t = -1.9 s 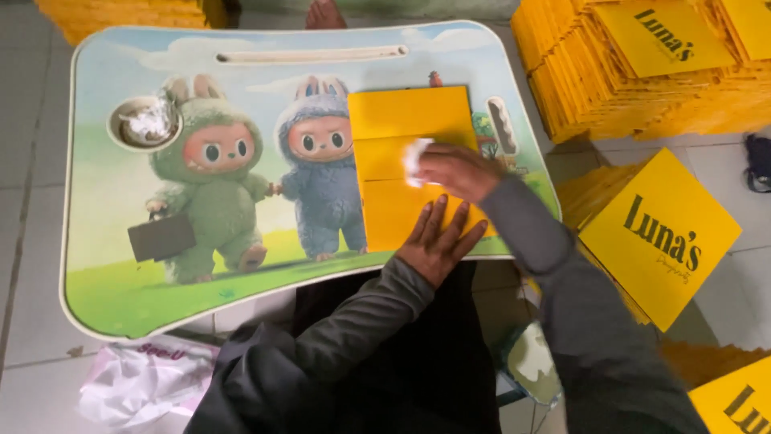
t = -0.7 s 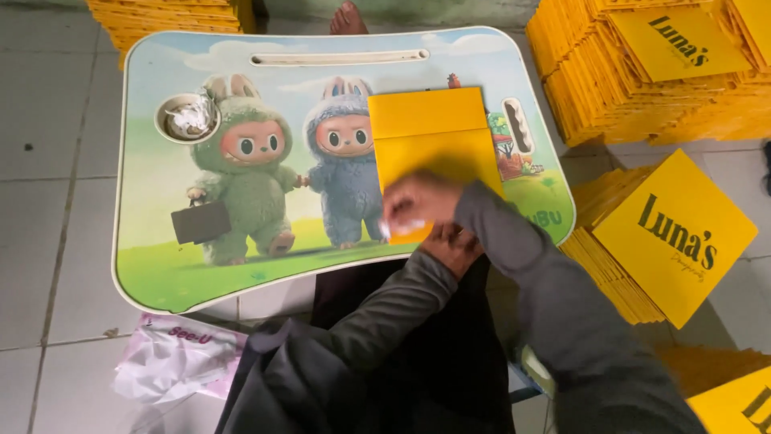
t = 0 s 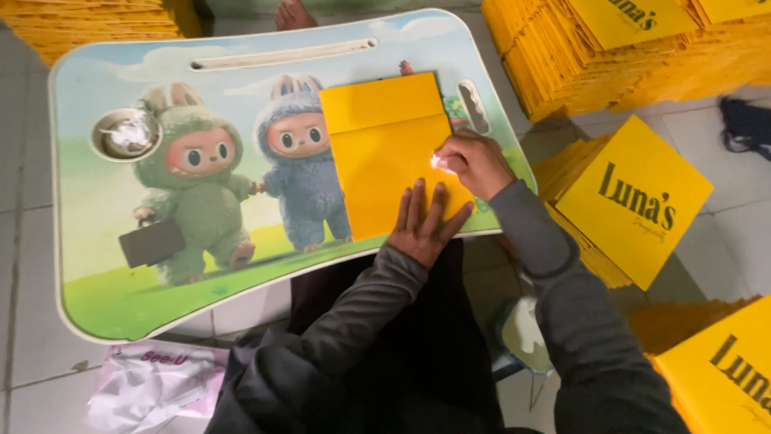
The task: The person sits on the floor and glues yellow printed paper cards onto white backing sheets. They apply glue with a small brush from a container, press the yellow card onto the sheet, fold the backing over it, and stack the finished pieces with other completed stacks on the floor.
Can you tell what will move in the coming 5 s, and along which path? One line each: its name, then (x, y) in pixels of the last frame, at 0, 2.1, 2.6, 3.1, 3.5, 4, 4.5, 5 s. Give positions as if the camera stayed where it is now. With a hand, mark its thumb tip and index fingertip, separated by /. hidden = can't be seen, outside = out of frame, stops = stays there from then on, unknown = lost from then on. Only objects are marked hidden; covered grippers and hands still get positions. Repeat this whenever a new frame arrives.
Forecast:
crumpled white tissue: (440, 162) (298, 194) hidden hidden hidden (517, 165) stops
yellow Luna's paper bag: (393, 154) (393, 154) (393, 154) (396, 168) (508, 137) (743, 356) (733, 357) (759, 369)
left hand: (456, 218)/(474, 206) (462, 228)/(466, 204) (450, 242)/(456, 180) (448, 243)/(458, 191) (492, 241)/(477, 201) (666, 312)/(677, 304) (659, 342)/(661, 308) (689, 346)/(696, 325)
right hand: (439, 161)/(441, 162) (296, 195)/(302, 192) (455, 301)/(453, 294) (447, 283)/(446, 271) (537, 292)/(503, 248) (747, 397)/outside (729, 398)/(770, 416) (769, 418)/outside

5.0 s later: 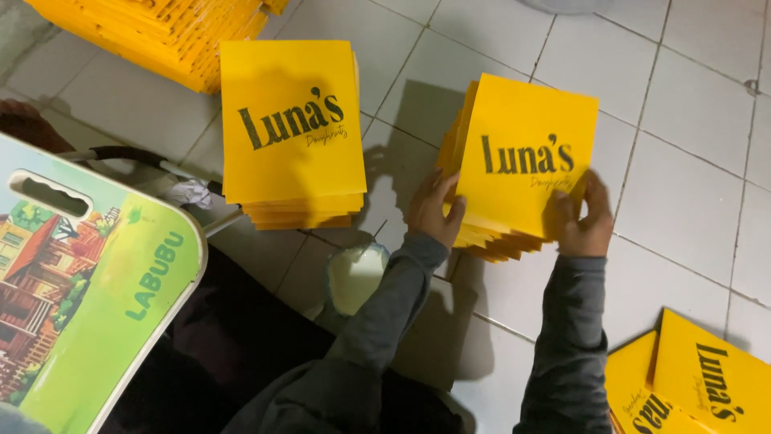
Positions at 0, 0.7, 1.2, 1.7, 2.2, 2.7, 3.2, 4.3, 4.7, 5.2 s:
yellow Luna's paper bag: (526, 157) (555, 132) (512, 152) (513, 161) (516, 170) stops
yellow Luna's paper bag: (292, 121) (292, 121) (292, 121) (292, 121) (279, 127) outside outside outside outside (31, 420)
left hand: (463, 198)/(457, 172) (477, 68)/(476, 17) (463, 178)/(444, 156) (449, 189)/(431, 150) (261, 194)/(217, 163) (14, 409)/outside outside outside outside outside
right hand: (558, 192)/(589, 173) (631, 142)/(661, 118) (550, 181)/(569, 172) (556, 193)/(594, 166) (323, 196)/(356, 151) outside (115, 410)/(79, 359) outside outside/(24, 355) (101, 387)/(2, 323)

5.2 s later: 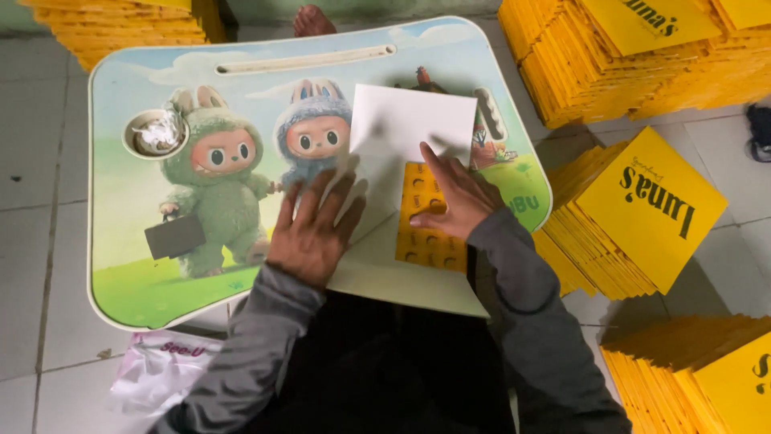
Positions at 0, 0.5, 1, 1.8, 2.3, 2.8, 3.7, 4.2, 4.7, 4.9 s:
yellow Luna's paper bag: (404, 205) (408, 214) (402, 205) (411, 207) (395, 210) (420, 149) (410, 226) stops
grey cardboard sheet: (580, 408) (580, 408) (580, 408) (580, 408) (574, 428) (380, 253) (408, 221) (412, 217) stops
left hand: (348, 215)/(360, 202) (347, 258)/(341, 198) (399, 211)/(390, 158) (405, 210)/(419, 170) (408, 209)/(388, 160) (370, 201)/(376, 176) (379, 232)/(364, 191) (379, 233)/(365, 193) (381, 235)/(366, 193) (364, 227)/(364, 195)
right hand: (413, 221)/(425, 145) (515, 172)/(507, 164) (600, 255)/(608, 229) (560, 419)/(624, 411) outside (572, 355)/(582, 326) (458, 266)/(453, 211) (450, 264)/(448, 208) (458, 265)/(455, 212) (460, 266)/(455, 213)

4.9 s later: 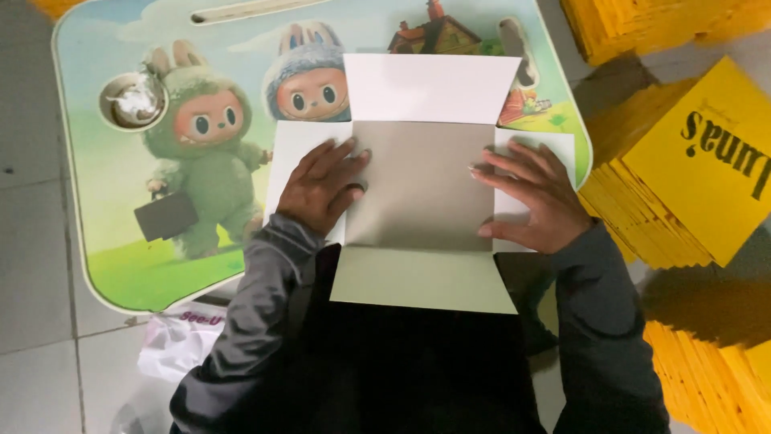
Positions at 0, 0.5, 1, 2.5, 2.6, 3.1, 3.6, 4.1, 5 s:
yellow Luna's paper bag: (422, 187) (422, 191) (422, 192) (433, 185) (432, 185) (426, 184) (416, 181) (400, 193) (395, 204)
grey cardboard sheet: (422, 186) (422, 190) (422, 191) (403, 177) (403, 178) (402, 177) (396, 179) (396, 195) (393, 201)
small glue brush: hidden hidden hidden (619, 362) (642, 353) (597, 305) (594, 304) (615, 315) (494, 281)
left hand: (366, 195)/(365, 158) (379, 193)/(386, 169) (402, 218)/(414, 187) (478, 223)/(497, 183) (478, 226)/(497, 184) (475, 226)/(498, 187) (474, 233)/(496, 189) (471, 240)/(492, 197) (468, 241)/(487, 199)
right hand: (477, 236)/(473, 174) (477, 244)/(473, 179) (475, 246)/(473, 181) (597, 370)/(597, 371) (612, 371)/(621, 366) (603, 317)/(600, 308) (613, 310)/(605, 306) (651, 331)/(640, 326) (508, 308)/(508, 299)

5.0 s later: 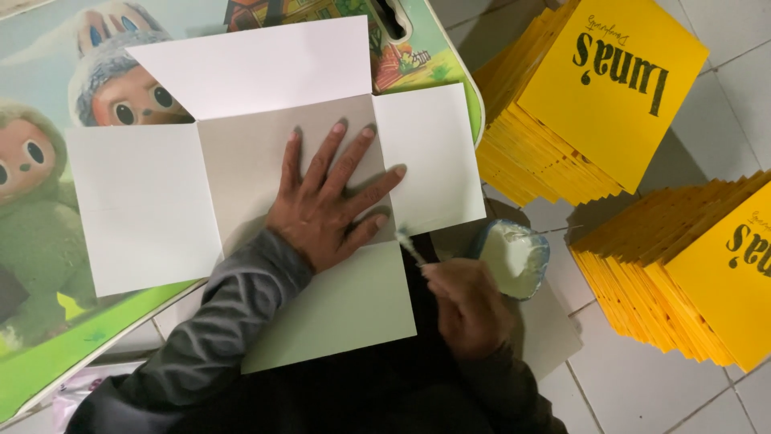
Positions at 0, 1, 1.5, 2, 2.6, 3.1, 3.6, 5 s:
small glue brush: (417, 256) (487, 155) (495, 223) (437, 93) (439, 89) (469, 86) (425, 238) (446, 271)
left hand: (385, 216)/(400, 165) (383, 216)/(402, 164) (385, 214)/(401, 164) (383, 217)/(403, 166) (383, 218)/(402, 167) (384, 216)/(402, 167) (386, 213)/(404, 163) (254, 134)/(301, 97)
right hand: (436, 280)/(432, 273) (515, 178)/(507, 167) (527, 241)/(514, 231) (460, 88)/(448, 84) (464, 84)/(441, 86) (493, 80)/(478, 80) (451, 254)/(437, 241) (485, 197)/(471, 222)

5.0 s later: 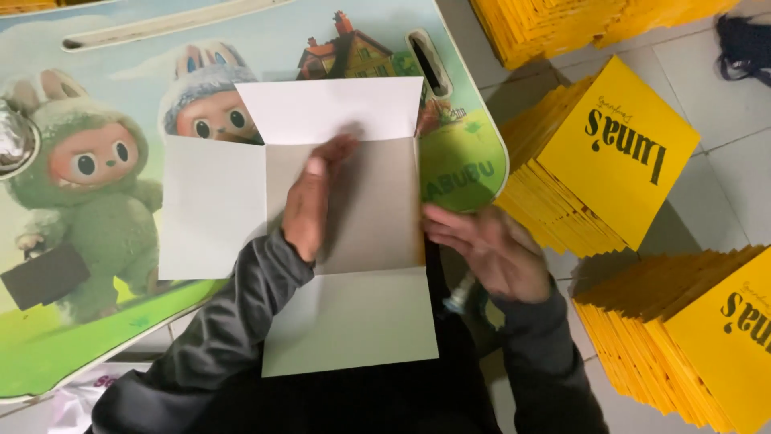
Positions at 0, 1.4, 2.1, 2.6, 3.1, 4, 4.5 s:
yellow Luna's paper bag: (341, 207) (351, 191) (345, 192) (342, 202) (362, 205) (363, 193) (360, 197)
grey cardboard sheet: (346, 206) (305, 170) (295, 173) (288, 181) (320, 166) (314, 158) (312, 154)
small glue brush: (464, 289) (526, 282) (524, 284) (520, 306) (497, 231) (212, 115) (272, 121)
left hand: (311, 160)/(347, 134) (392, 218)/(387, 158) (387, 222)/(383, 163) (384, 225)/(378, 164) (386, 234)/(383, 180) (384, 230)/(378, 182) (383, 229)/(378, 184)
right hand: (501, 226)/(487, 248) (528, 285)/(528, 281) (535, 284)/(529, 286) (536, 305)/(529, 304) (557, 228)/(552, 225) (215, 92)/(220, 99) (282, 104)/(278, 106)

